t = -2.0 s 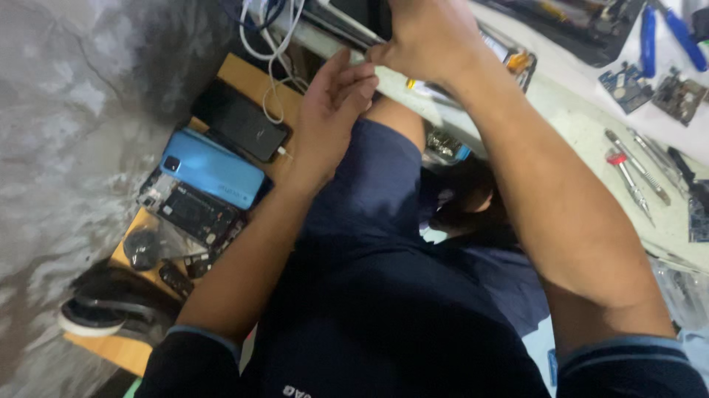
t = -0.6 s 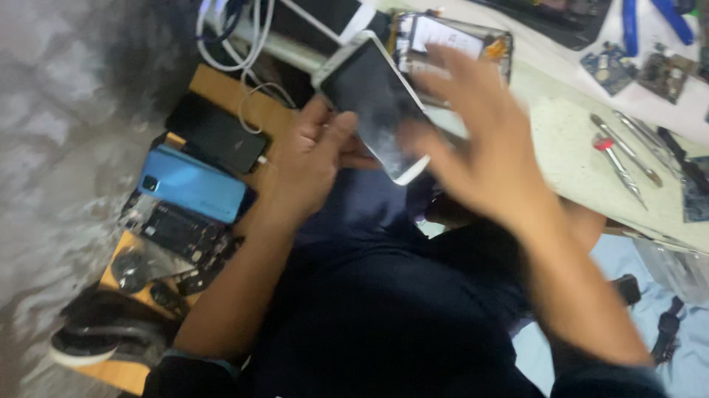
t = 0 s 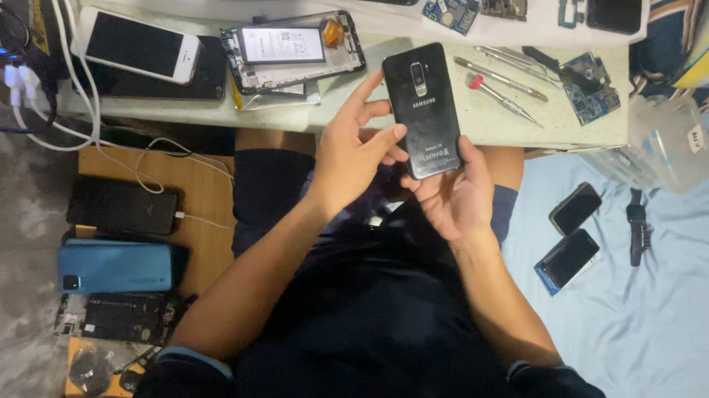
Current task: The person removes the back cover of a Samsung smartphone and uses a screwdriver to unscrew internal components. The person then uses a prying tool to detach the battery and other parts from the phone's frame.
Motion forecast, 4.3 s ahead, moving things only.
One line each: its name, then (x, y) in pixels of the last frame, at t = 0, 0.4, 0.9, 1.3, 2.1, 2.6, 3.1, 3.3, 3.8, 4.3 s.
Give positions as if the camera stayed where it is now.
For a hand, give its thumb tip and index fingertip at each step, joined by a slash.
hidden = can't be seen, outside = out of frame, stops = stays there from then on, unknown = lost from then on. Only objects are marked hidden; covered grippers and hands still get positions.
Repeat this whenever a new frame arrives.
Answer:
black Samsung smartphone: (422, 111) (442, 77) (431, 67) (433, 71) (433, 76) (426, 65) (426, 63) (426, 64) (435, 80) (429, 80)
left hand: (398, 131)/(377, 69) (418, 103)/(405, 33) (429, 66)/(416, 9) (436, 74)/(419, 9) (431, 69)/(414, 13) (399, 34)/outside (395, 29)/outside (393, 29)/(413, 3) (398, 40)/(447, 68) (410, 51)/(444, 32)
right hand: (467, 135)/(428, 121) (468, 124)/(450, 95) (435, 139)/(445, 99) (432, 144)/(444, 101) (433, 144)/(441, 102) (456, 126)/(457, 108) (454, 130)/(455, 109) (449, 132)/(459, 108) (463, 117)/(476, 98) (438, 146)/(458, 114)

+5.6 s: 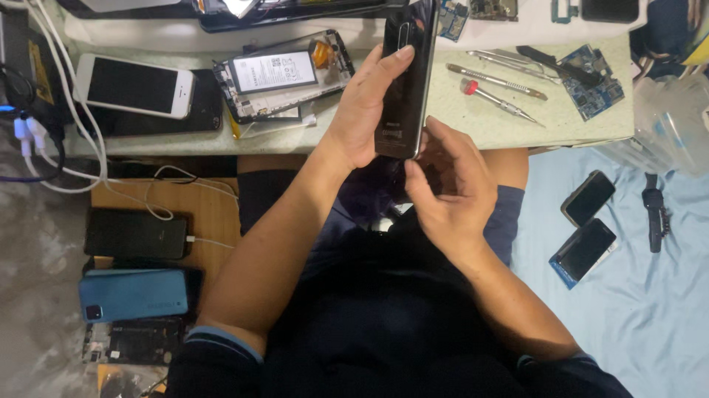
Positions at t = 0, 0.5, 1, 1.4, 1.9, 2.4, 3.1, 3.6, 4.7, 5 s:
black Samsung smartphone: (405, 80) (403, 82) (391, 66) (400, 55) (414, 60) (429, 77) (442, 117) (426, 138) (400, 175) (393, 183)
left hand: (402, 52)/(416, 52) (404, 55)/(412, 52) (393, 59)/(382, 37) (414, 77)/(403, 41) (425, 83)/(419, 55) (437, 104)/(436, 89) (451, 124)/(467, 81) (438, 138)/(451, 101) (422, 158)/(421, 131) (416, 165)/(416, 136)
right hand: (408, 164)/(432, 119) (415, 164)/(433, 124) (442, 129)/(453, 115) (447, 110)/(452, 96) (443, 109)/(454, 97) (440, 108)/(454, 91) (445, 113)/(456, 94) (436, 127)/(449, 100) (421, 152)/(430, 116) (422, 167)/(436, 113)

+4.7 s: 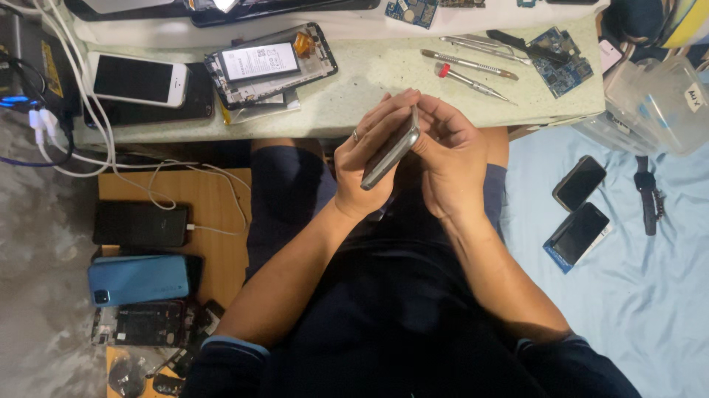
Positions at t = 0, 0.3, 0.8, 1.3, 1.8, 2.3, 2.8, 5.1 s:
black Samsung smartphone: (391, 151) (385, 158) (376, 147) (365, 131) (361, 146) (375, 113) (394, 114) (381, 143)
left hand: (409, 133)/(406, 106) (404, 140)/(402, 112) (399, 146)/(396, 118) (378, 137)/(383, 113) (378, 145)/(380, 139) (390, 142)/(346, 90) (401, 144)/(401, 98) (394, 159)/(371, 113)
right hand: (410, 130)/(419, 97) (409, 140)/(424, 93) (388, 148)/(435, 98) (385, 145)/(422, 104) (405, 135)/(432, 119) (413, 143)/(429, 133) (402, 181)/(416, 145) (432, 13)/(434, 17)

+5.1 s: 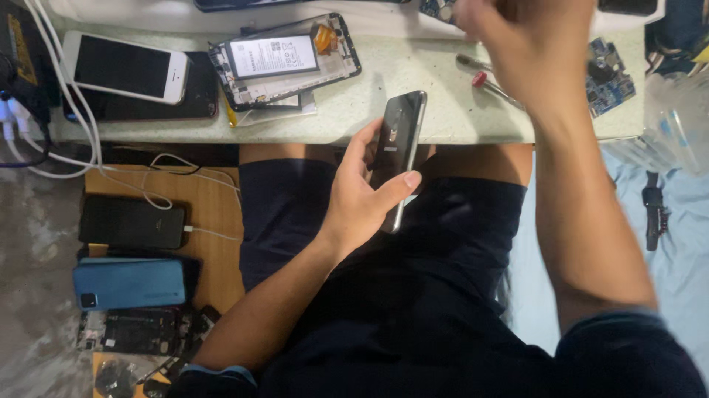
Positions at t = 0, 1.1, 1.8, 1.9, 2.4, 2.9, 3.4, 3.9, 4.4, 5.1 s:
black Samsung smartphone: (399, 158) (399, 162) (403, 164) (402, 165) (397, 163) (420, 130) (439, 111) (439, 112) (451, 106) (462, 106)
left hand: (414, 179)/(388, 122) (421, 183)/(385, 120) (427, 186)/(388, 122) (426, 188)/(390, 123) (398, 175)/(401, 128) (396, 138)/(414, 115) (402, 76)/(409, 63) (405, 73)/(405, 74) (394, 70)/(398, 70) (409, 79)/(404, 32)
right hand: (474, 22)/(476, 26) (446, 125)/(453, 122) (443, 127)/(451, 126) (451, 128)/(456, 129) (499, 56)/(499, 49) (440, 141)/(449, 109) (443, 131)/(452, 94) (448, 129)/(455, 97) (461, 120)/(466, 88) (473, 117)/(471, 91)

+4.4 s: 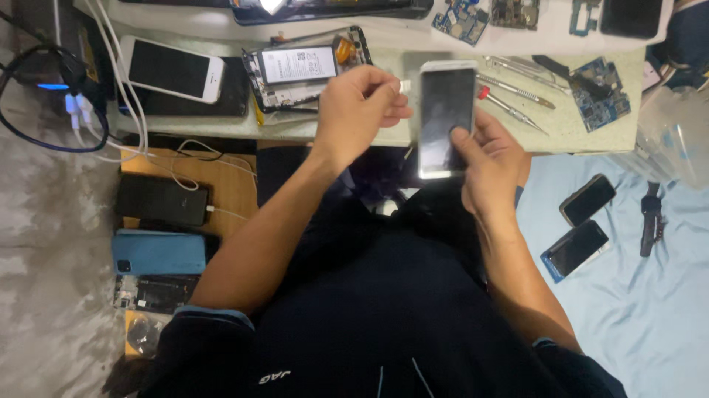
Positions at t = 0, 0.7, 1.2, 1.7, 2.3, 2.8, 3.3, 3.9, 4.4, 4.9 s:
left hand: (393, 85)/(398, 85) (402, 96)/(399, 56) (405, 0)/outside outside (425, 112)/(436, 91) (430, 117)/(438, 86) (420, 106)/(430, 102) (423, 113)/(433, 76) (426, 114)/(435, 73) (420, 118)/(432, 79)
right hand: (455, 133)/(462, 103) (465, 131)/(466, 106) (467, 133)/(469, 105) (467, 134)/(469, 107) (455, 142)/(469, 102) (428, 158)/(459, 98) (418, 172)/(473, 93) (416, 170)/(473, 94) stops

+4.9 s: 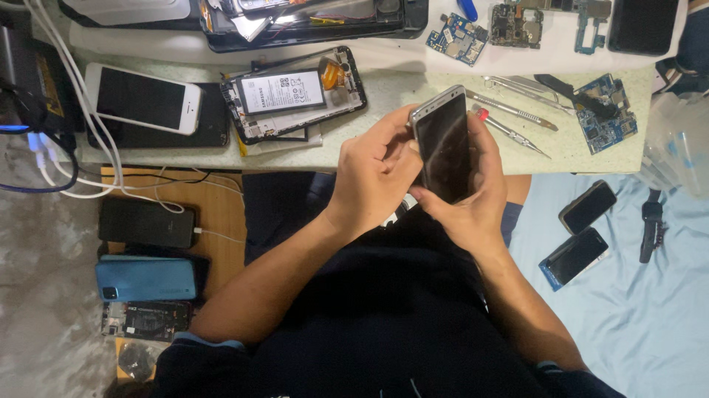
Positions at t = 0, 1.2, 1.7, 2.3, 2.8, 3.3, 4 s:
black Samsung smartphone: (444, 149) (440, 161) (440, 155) (458, 149) (456, 142) (456, 143) (441, 129)
left hand: (415, 146)/(425, 105) (420, 150)/(432, 90) (414, 146)/(431, 94) (437, 123)/(437, 97) (437, 98)/(431, 94) (441, 98)/(433, 99) (438, 115)/(413, 88)
right hand: (413, 192)/(469, 116) (426, 200)/(451, 124) (420, 195)/(460, 119) (491, 163)/(438, 143) (504, 143)/(432, 138) (508, 144)/(431, 135) (478, 173)/(481, 148)

